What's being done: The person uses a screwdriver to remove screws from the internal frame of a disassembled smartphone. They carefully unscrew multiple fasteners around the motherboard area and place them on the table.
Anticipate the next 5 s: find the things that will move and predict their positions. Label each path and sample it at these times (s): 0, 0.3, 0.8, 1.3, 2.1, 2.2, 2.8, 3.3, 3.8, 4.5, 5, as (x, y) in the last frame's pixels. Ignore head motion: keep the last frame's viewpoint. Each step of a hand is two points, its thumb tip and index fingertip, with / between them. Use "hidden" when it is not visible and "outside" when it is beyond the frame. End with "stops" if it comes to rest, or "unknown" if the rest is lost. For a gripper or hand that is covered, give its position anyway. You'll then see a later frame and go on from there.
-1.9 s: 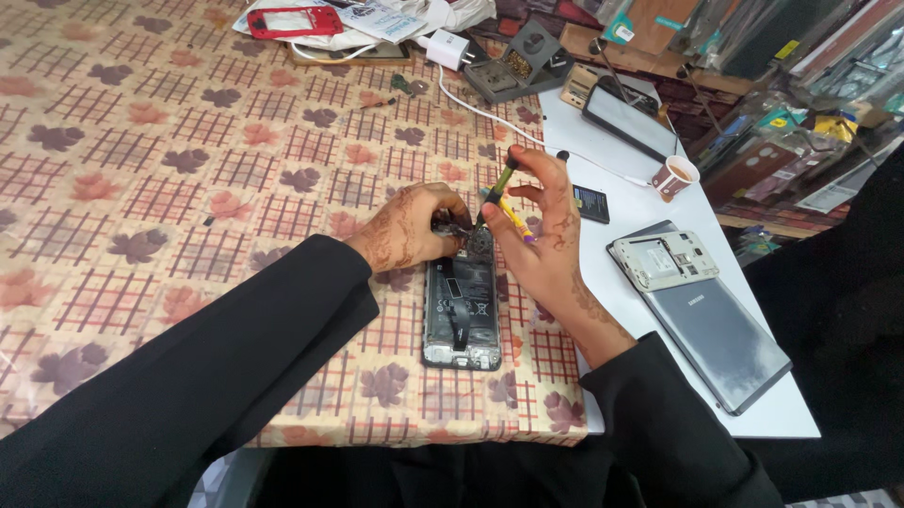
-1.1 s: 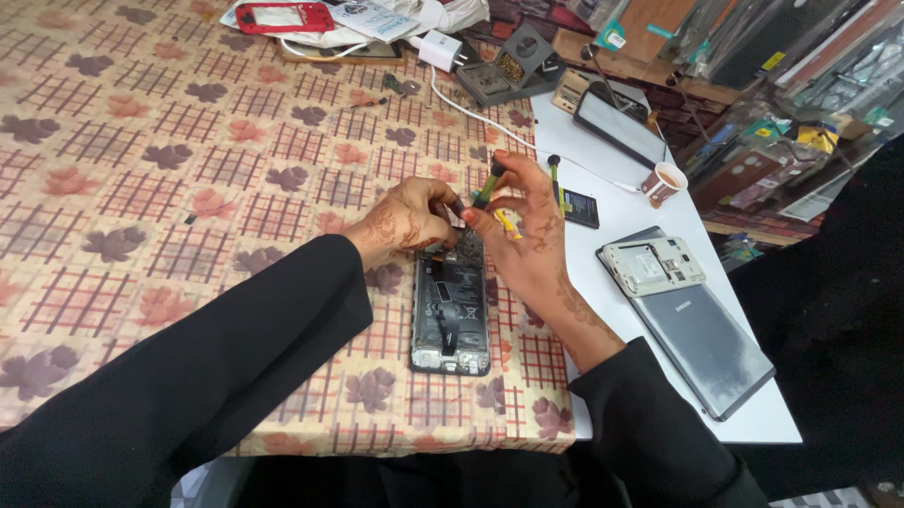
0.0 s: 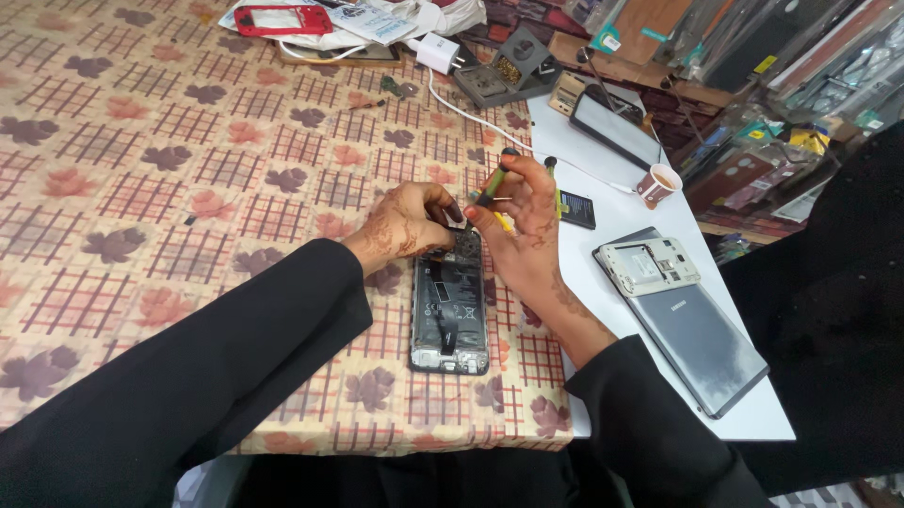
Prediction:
green and black precision screwdriver: (489, 189) (484, 201) (487, 204) (490, 202) (482, 208) (473, 212) (475, 213) (469, 210) (478, 203) (491, 197) (493, 195)
right hand: (470, 212)/(508, 157) (480, 217)/(510, 158) (483, 216)/(518, 166) (486, 216)/(520, 163) (480, 221)/(504, 170) (464, 233)/(488, 183) (472, 231)/(495, 187) (462, 236)/(485, 186) (471, 229)/(502, 168) (486, 213)/(526, 153) (486, 209)/(538, 151)

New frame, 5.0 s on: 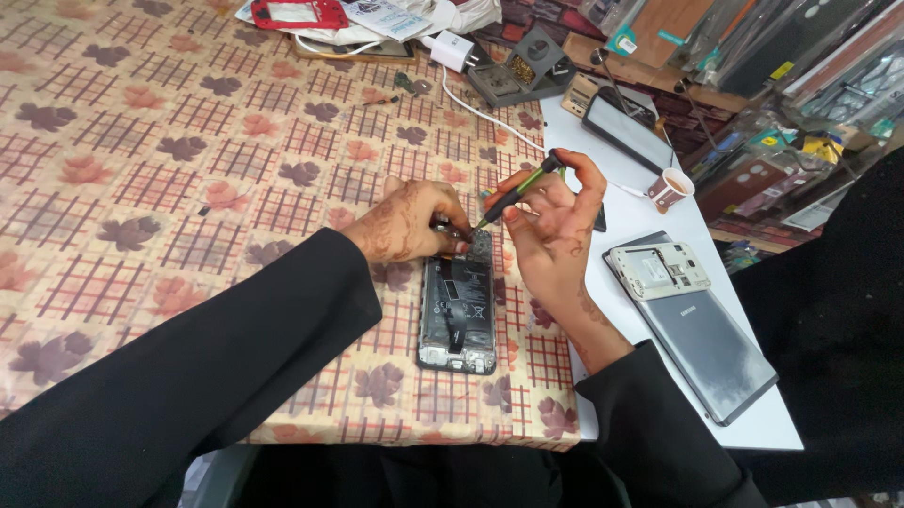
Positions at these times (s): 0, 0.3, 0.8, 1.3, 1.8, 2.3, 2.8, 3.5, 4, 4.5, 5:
green and black precision screwdriver: (513, 195) (507, 188) (482, 183) (475, 184) (454, 180) (452, 178) (447, 189) (459, 183) (459, 179) (467, 175) (458, 179)
left hand: (460, 254)/(463, 238) (418, 212)/(422, 204) (377, 207)/(385, 201) (374, 205)/(383, 200) (369, 197)/(380, 195) (366, 194)/(377, 186) (363, 188)/(377, 183) (426, 232)/(434, 193) (438, 262)/(430, 218) (435, 271)/(444, 211) (438, 272)/(438, 220)
right hand: (505, 209)/(560, 152) (500, 201)/(555, 150) (477, 201)/(522, 150) (469, 205)/(509, 151) (442, 199)/(471, 150) (450, 194)/(473, 138) (434, 203)/(463, 149) (444, 198)/(479, 138) (450, 195)/(481, 138) (463, 183)/(481, 128) (461, 188)/(476, 138)

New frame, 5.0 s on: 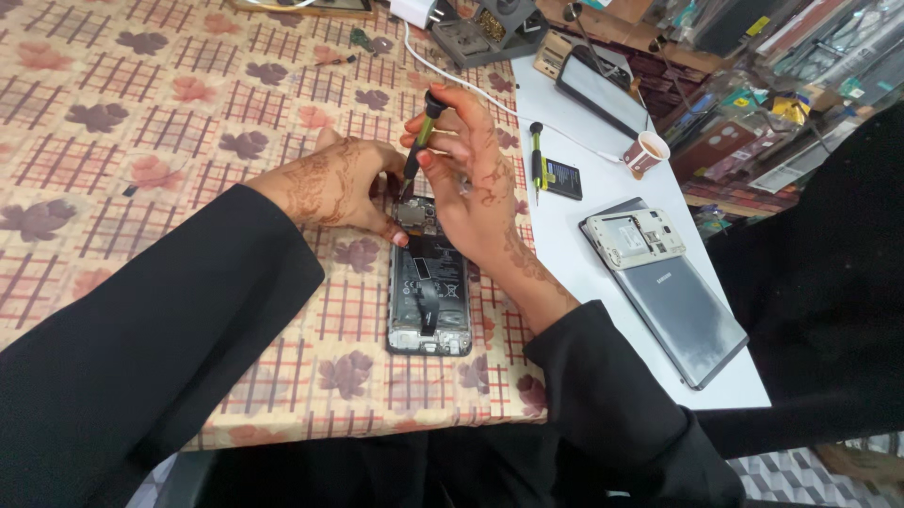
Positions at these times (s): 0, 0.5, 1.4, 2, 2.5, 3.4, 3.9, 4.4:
green and black precision screwdriver: (418, 145) (418, 146) (426, 146) (437, 143) (442, 163) (444, 159) stops
left hand: (401, 249)/(399, 192) (399, 249)/(411, 186) (385, 240)/(394, 192) (388, 205)/(392, 194) (367, 200)/(392, 188) (382, 194)/(393, 184) (376, 217)/(398, 184) (386, 194)/(413, 153)
right hand: (422, 156)/(437, 97) (419, 166)/(437, 94) (415, 164)/(466, 94) (430, 159)/(488, 85) (434, 181)/(484, 106) (438, 177)/(490, 111) (448, 172)/(501, 110) (445, 170)/(499, 107)

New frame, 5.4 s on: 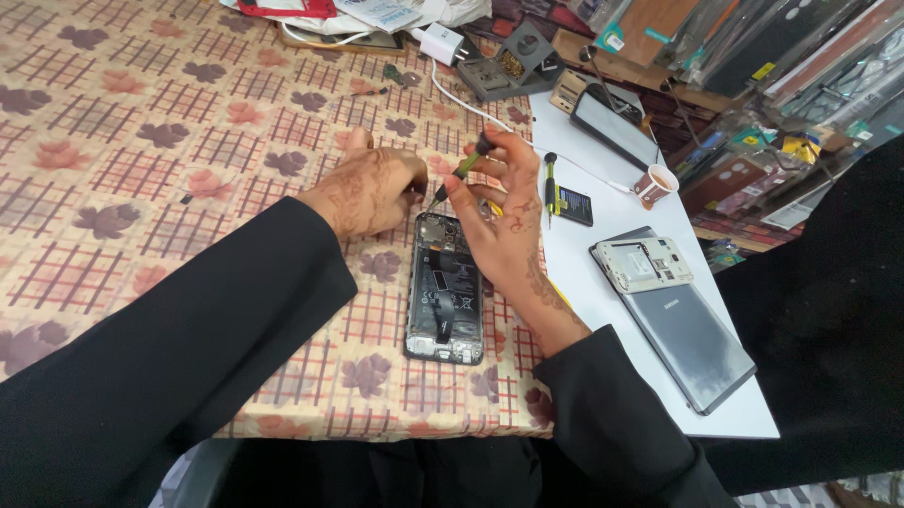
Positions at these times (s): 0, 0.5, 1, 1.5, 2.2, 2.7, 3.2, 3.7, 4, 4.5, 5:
green and black precision screwdriver: (458, 175) (454, 175) (459, 175) (488, 166) (461, 189) (458, 190) (457, 188) (442, 191) stops
left hand: (409, 203)/(416, 195) (408, 213)/(424, 199) (416, 224)/(425, 214) (411, 221)/(419, 214) (373, 196)/(391, 177) (369, 189)/(384, 164) (368, 191)/(385, 163) (367, 185)/(388, 168) (351, 193)/(376, 178) (344, 196)/(366, 168) (355, 195)/(378, 166)
right hand: (455, 185)/(496, 135) (449, 191)/(486, 132) (460, 189)/(498, 136) (489, 177)/(545, 129) (465, 200)/(498, 135) (461, 200)/(494, 136) (458, 200)/(492, 138) (434, 206)/(471, 138) (438, 205)/(458, 143) (436, 204)/(465, 143) (438, 206)/(468, 142)

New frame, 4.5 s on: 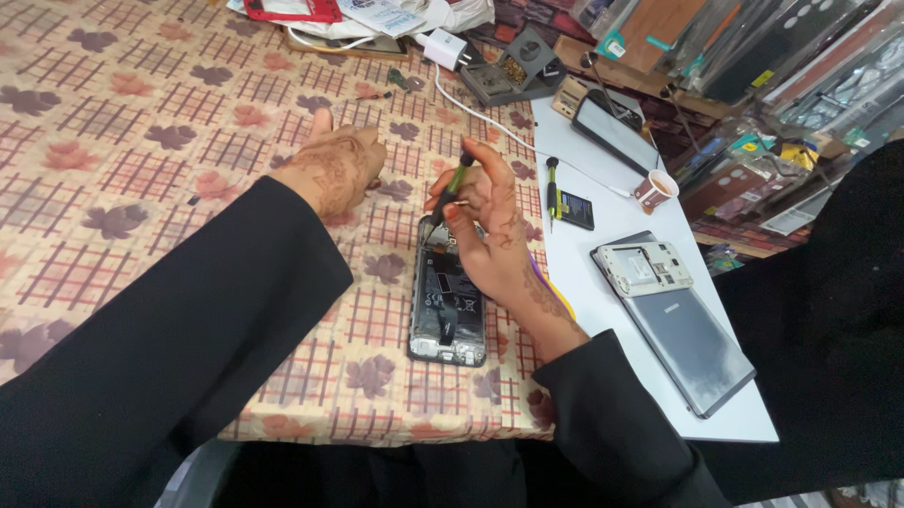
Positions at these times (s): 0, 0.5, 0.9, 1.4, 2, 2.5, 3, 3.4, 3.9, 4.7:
left hand: (350, 199)/(372, 171) (361, 199)/(384, 170) (425, 216)/(416, 201) (420, 239)/(417, 198) (430, 223)/(431, 205) (390, 218)/(424, 215) (407, 245)/(422, 229) (401, 236)/(425, 226) (405, 239)/(424, 224) (406, 242)/(425, 228)
right hand: (442, 208)/(472, 148) (443, 210)/(475, 147) (443, 214)/(470, 161) (451, 207)/(477, 149) (434, 215)/(466, 156) (450, 212)/(476, 148) (463, 208)/(484, 151) (460, 213)/(478, 153) (459, 211)/(481, 152) (448, 216)/(466, 165)

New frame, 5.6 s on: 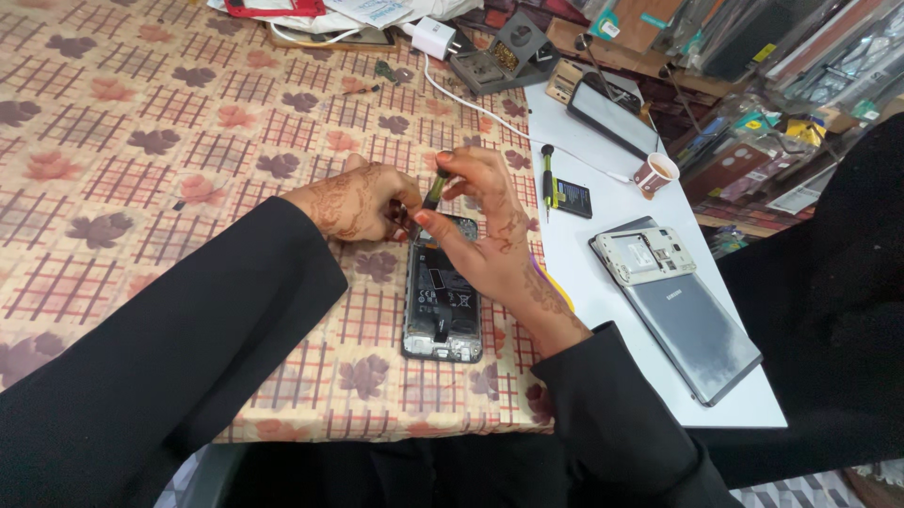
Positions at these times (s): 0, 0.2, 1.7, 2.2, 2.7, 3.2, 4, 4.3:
green and black precision screwdriver: (432, 196) (436, 192) (513, 206) (512, 208) (504, 211) (530, 218) (532, 214) (541, 210)
left hand: (394, 237)/(407, 228) (392, 236)/(411, 228) (360, 210)/(381, 195) (459, 271)/(467, 242) (449, 281)/(453, 262) (449, 282)/(455, 260) (447, 280)/(461, 255) (455, 279)/(467, 249)
right hand: (428, 216)/(450, 159) (437, 207)/(455, 148) (515, 215)/(546, 159) (513, 217)/(547, 167) (500, 224)/(528, 168) (518, 224)/(579, 190) (518, 220)/(581, 175) (529, 215)/(599, 172)

